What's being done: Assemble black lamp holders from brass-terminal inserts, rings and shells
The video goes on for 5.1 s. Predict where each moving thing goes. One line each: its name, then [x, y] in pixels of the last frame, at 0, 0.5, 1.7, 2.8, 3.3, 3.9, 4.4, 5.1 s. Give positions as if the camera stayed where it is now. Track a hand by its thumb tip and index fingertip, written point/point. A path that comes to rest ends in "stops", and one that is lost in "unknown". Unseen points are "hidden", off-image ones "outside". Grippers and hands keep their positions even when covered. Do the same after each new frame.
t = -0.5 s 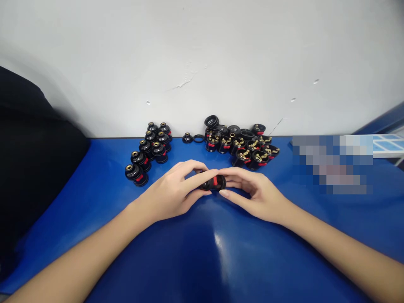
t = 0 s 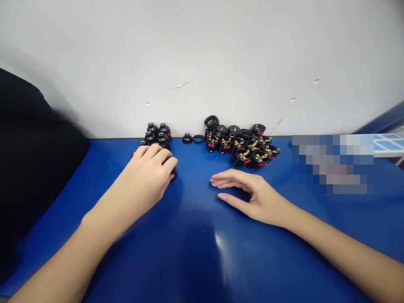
black lamp holder with cap, ring and red switch: [169, 171] [158, 163] [154, 164] stops
black brass-terminal insert with red switch: [241, 158] [241, 158] [240, 160] [218, 177] [212, 193] stops
black threaded ring: [198, 138] [198, 138] [198, 138] [198, 138] [198, 138] [198, 138] [200, 139] [212, 176]
left hand: [172, 170]/[175, 167] [160, 162]/[170, 156] [210, 219]/[202, 174] [200, 193]/[200, 169] [195, 175]/[194, 156] [191, 153]/[191, 140] [198, 153]/[202, 145] [206, 172]/[214, 160]
right hand: [219, 197]/[212, 180] [220, 196]/[212, 183] [230, 177]/[221, 154] [227, 192]/[215, 164] [228, 183]/[213, 173] [227, 186]/[212, 174] [226, 186]/[212, 174] [226, 185]/[212, 171]

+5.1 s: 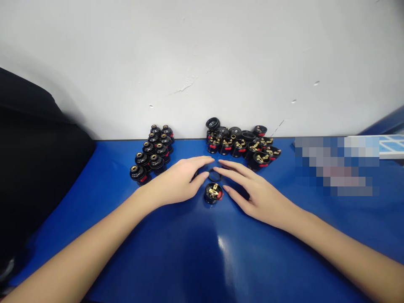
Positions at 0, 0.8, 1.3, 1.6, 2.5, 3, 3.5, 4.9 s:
black brass-terminal insert with red switch: [213, 194] [209, 187] [214, 179] [213, 179] [213, 183] stops
black threaded ring: [214, 176] [226, 178] [226, 178] [225, 181] [225, 183] [225, 181] [225, 181] [224, 186]
left hand: [208, 172]/[215, 161] [213, 197]/[217, 184] [214, 187]/[211, 172] [215, 187]/[210, 173] [212, 192]/[211, 179] [210, 193]/[214, 180] [213, 195]/[212, 173] [210, 187]/[209, 168]
right hand: [228, 186]/[214, 171] [227, 183]/[230, 186] [229, 188]/[227, 168] [228, 193]/[224, 179] [224, 196]/[218, 177] [222, 191]/[217, 177] [223, 193]/[218, 176] [223, 196]/[218, 178]

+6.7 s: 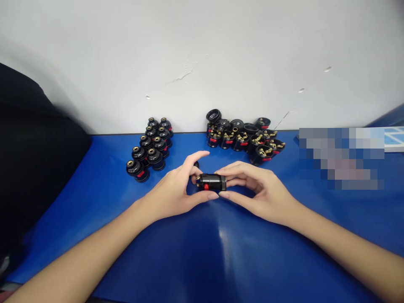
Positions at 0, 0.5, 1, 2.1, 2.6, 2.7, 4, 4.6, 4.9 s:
left hand: [215, 196]/[208, 152] [213, 192]/[204, 150] [214, 191]/[204, 150] [213, 196]/[205, 147] [217, 201]/[210, 150] [218, 202]/[209, 151] [215, 186]/[207, 154] [216, 191]/[202, 173] [217, 193]/[205, 169]

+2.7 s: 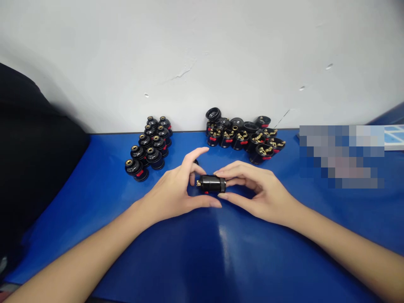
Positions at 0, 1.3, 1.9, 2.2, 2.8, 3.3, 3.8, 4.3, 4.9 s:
black brass-terminal insert with red switch: [211, 183] [211, 181] [213, 180] [213, 179] [215, 172] [213, 178] [214, 176] [215, 173] [214, 177]
black threaded ring: [223, 185] [223, 186] [226, 182] [226, 180] [227, 173] [225, 179] [225, 178] [227, 174] [225, 179]
black domed cap with brass bushing: [195, 162] [195, 162] [193, 164] [192, 165] [191, 166] [200, 178] stops
left hand: [218, 201]/[208, 150] [214, 185]/[206, 153] [215, 190]/[202, 172] [216, 192]/[204, 169] [198, 169]/[197, 155] [212, 166]/[207, 171] [212, 179]/[206, 166] [212, 186]/[213, 167] [211, 182]/[209, 170]
right hand: [222, 196]/[216, 179] [222, 195]/[216, 177] [224, 194]/[219, 176] [223, 193]/[219, 172] [225, 184]/[222, 168] [226, 187]/[219, 177] [226, 187]/[220, 175] [224, 188]/[222, 168] [223, 191]/[220, 171]

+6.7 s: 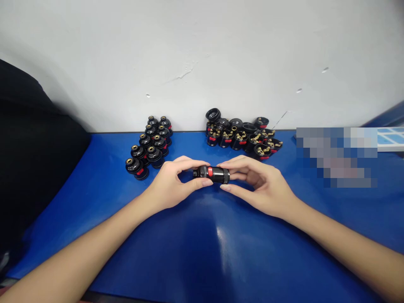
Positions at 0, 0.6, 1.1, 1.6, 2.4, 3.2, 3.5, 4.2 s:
black brass-terminal insert with red switch: [215, 174] [213, 170] [192, 155] [177, 130] stops
black threaded ring: [226, 176] [221, 173] [192, 163] [177, 135] stops
black domed cap with brass bushing: [200, 173] [202, 168] [189, 151] [175, 124] stops
black brass-terminal insert with red switch: [262, 151] [262, 151] [262, 151] [262, 151] hidden [248, 154] [231, 162] [210, 170]
left hand: [212, 182]/[211, 169] [211, 177]/[211, 161] [189, 156]/[195, 146] [170, 127]/[174, 127] [200, 174]/[196, 155] [200, 175]/[196, 155] [200, 176]/[197, 155] [205, 183]/[203, 157]
right hand: [223, 188]/[220, 170] [221, 187]/[215, 164] [221, 188]/[210, 177] [221, 188]/[210, 179] [231, 171]/[223, 161] [233, 166]/[240, 133] [232, 168]/[237, 142] [227, 175]/[220, 169]

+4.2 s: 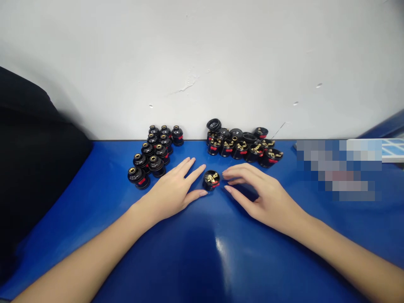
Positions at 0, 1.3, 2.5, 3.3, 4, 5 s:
black brass-terminal insert with red switch: [211, 180] [211, 180] [211, 180] [211, 180] [206, 172] [211, 180]
black domed cap with brass bushing: [214, 126] [213, 126] [194, 170] [195, 172] hidden hidden
black threaded ring: hidden hidden [259, 138] [226, 176] [223, 172] [223, 180]
left hand: [206, 194]/[204, 167] [203, 183]/[200, 164] [197, 177]/[198, 158] [201, 190]/[211, 164] [207, 180]/[213, 160] [209, 191]/[212, 177]
right hand: [229, 186]/[222, 179] [215, 123]/[210, 126] [256, 138]/[254, 140] [233, 175]/[230, 180] [224, 182]/[219, 164] [222, 192]/[219, 173]

